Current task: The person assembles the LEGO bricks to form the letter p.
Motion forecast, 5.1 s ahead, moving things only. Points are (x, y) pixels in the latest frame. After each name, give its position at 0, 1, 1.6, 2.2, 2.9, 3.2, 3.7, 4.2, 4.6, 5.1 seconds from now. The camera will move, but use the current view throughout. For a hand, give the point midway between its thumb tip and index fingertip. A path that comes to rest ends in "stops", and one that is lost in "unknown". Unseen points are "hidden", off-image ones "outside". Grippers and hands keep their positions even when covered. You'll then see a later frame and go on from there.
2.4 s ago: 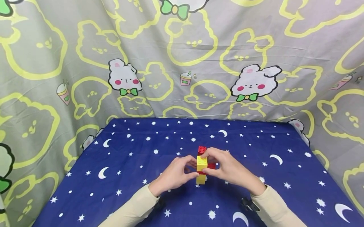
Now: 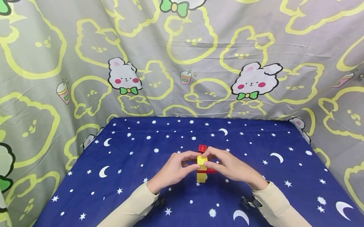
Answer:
small square red brick: (202, 148) (202, 148) (202, 148) (202, 148) (202, 148) (202, 148) (202, 148) (203, 148) (207, 146) (212, 148)
right hand: (203, 163) (200, 161) (205, 155) (208, 151) (207, 149) (205, 148) (203, 149) (203, 148) (207, 146) (212, 149)

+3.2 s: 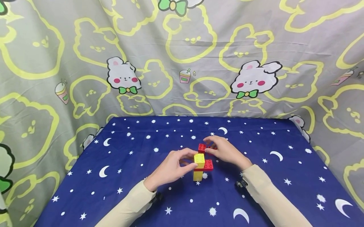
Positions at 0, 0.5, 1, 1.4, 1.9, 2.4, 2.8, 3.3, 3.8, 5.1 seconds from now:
small square red brick: (202, 148) (202, 148) (203, 147) (206, 145) (211, 147) (215, 147) (218, 150) (218, 152) (216, 156) (214, 159)
right hand: (205, 147) (203, 148) (203, 147) (207, 145) (212, 148) (216, 149) (218, 151) (217, 153) (216, 157) (213, 158)

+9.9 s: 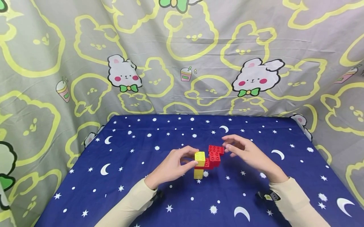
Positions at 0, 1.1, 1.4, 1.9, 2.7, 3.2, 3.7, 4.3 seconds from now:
long red brick: (216, 149) (216, 149) (216, 149) (217, 149) (217, 150) (218, 150) (220, 148) (220, 143)
right hand: (225, 144) (224, 149) (224, 150) (224, 152) (224, 154) (225, 154) (227, 151) (228, 146)

